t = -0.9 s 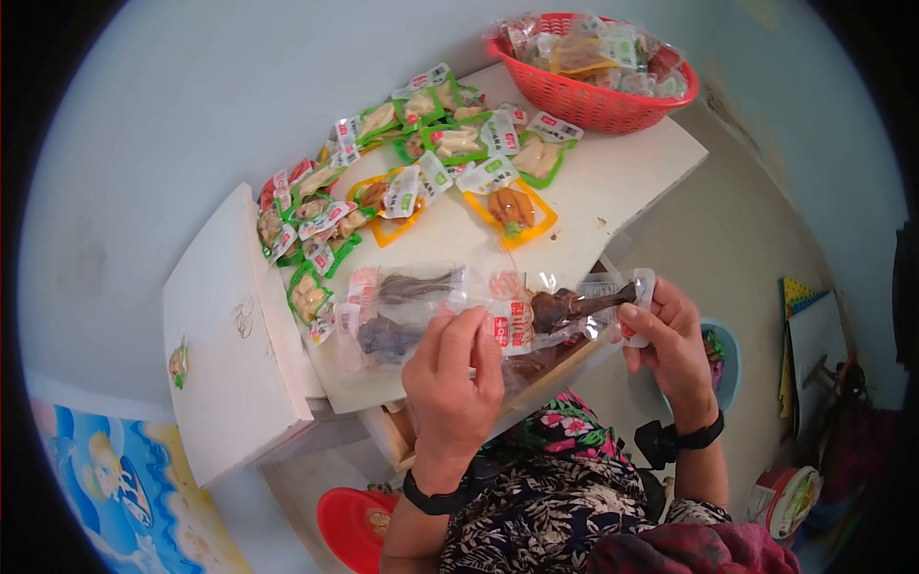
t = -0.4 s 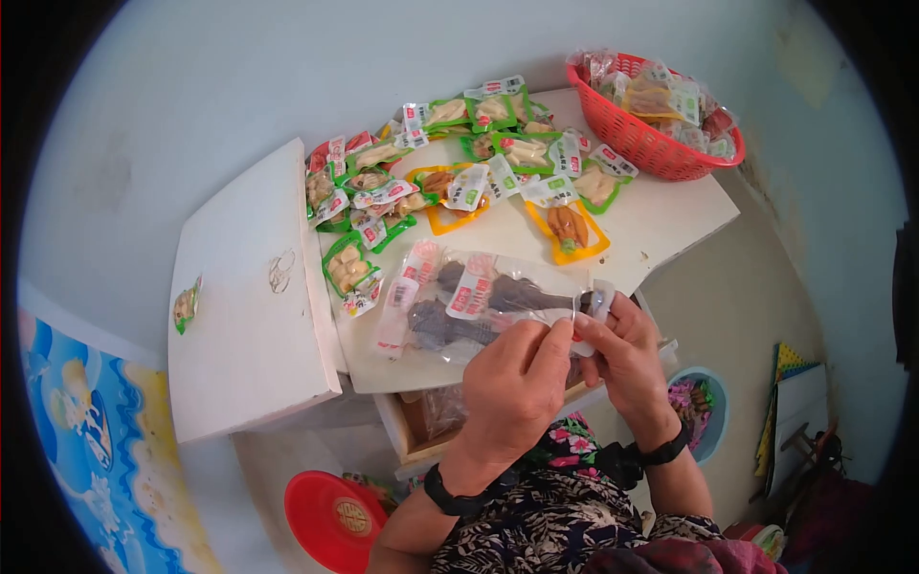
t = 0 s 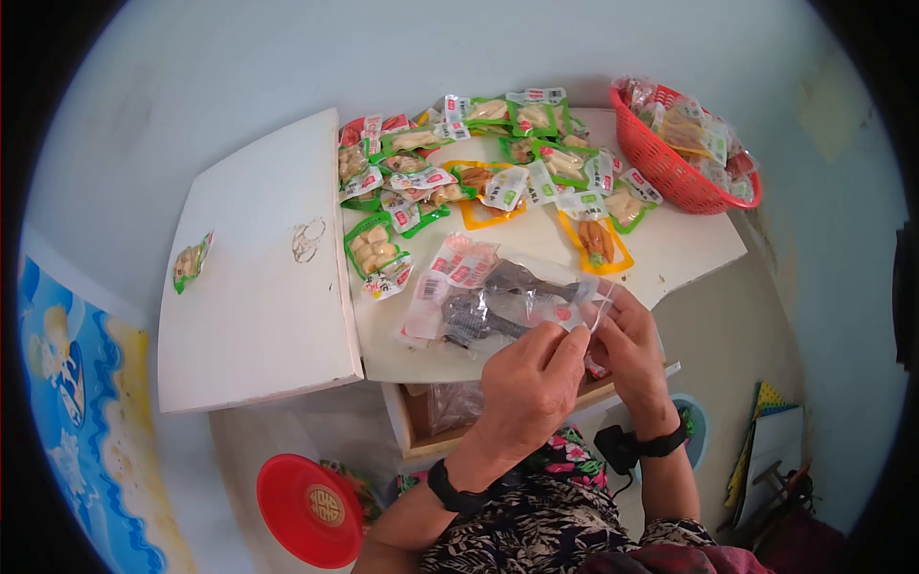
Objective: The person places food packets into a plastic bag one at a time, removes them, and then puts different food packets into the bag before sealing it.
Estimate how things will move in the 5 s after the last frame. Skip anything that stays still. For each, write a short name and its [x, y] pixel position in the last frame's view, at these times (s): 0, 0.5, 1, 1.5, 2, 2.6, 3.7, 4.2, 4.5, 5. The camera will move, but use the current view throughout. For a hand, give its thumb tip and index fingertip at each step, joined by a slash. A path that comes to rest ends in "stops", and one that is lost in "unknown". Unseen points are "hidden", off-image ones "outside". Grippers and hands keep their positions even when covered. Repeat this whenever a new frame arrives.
clear plastic zip bag: [495, 301] [501, 302] [528, 311] [515, 311] [499, 258] [536, 259] [521, 253] [541, 252] [545, 248] [625, 258]
dark duck leg packet: [517, 284] [494, 278] [524, 275] [524, 275] [480, 240] [515, 263] [552, 277] [564, 279] [571, 277] [614, 292]
left hand: [576, 356]/[586, 329] [590, 353]/[599, 335] [537, 339]/[524, 281] unknown
right hand: [583, 308]/[580, 288] [560, 294]/[571, 284] [630, 318]/[633, 290] [576, 314]/[612, 259] [560, 224]/[555, 149] [574, 198]/[504, 135] [580, 243]/[567, 216] [604, 195]/[582, 188] [632, 177]/[612, 175] [639, 203]/[627, 202]

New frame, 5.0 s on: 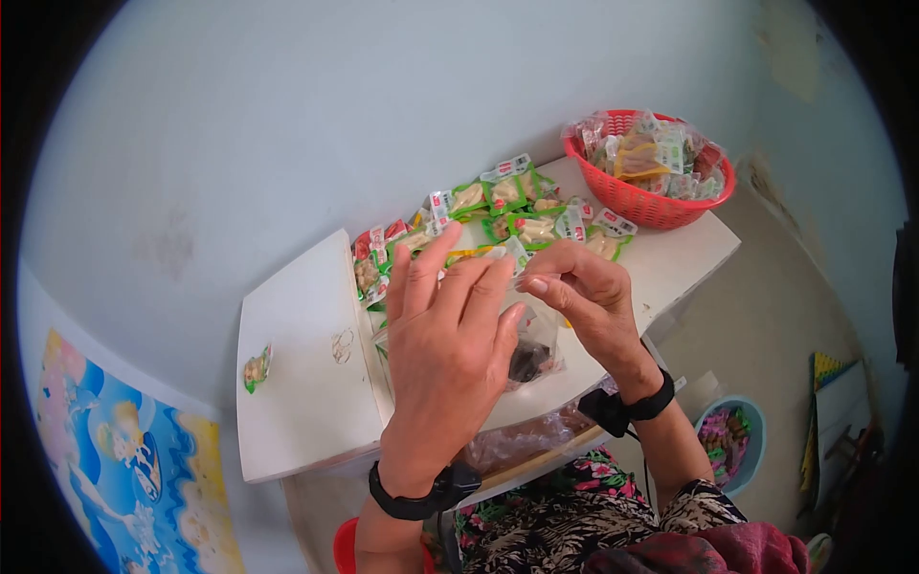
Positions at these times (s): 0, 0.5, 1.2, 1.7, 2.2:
clear plastic zip bag: [520, 333] [517, 327] [517, 333] [553, 335] [523, 333]
dark duck leg packet: [528, 354] [538, 343] [535, 344] [551, 357] [551, 349]
left hand: [500, 306]/[504, 264] [471, 310]/[472, 296] [474, 317]/[474, 313] [540, 308]/[538, 284] [438, 328]/[442, 325]
right hand: [530, 285]/[527, 285] [552, 263]/[549, 258] [574, 276]/[579, 268] [566, 287]/[562, 276] [593, 269]/[591, 264]

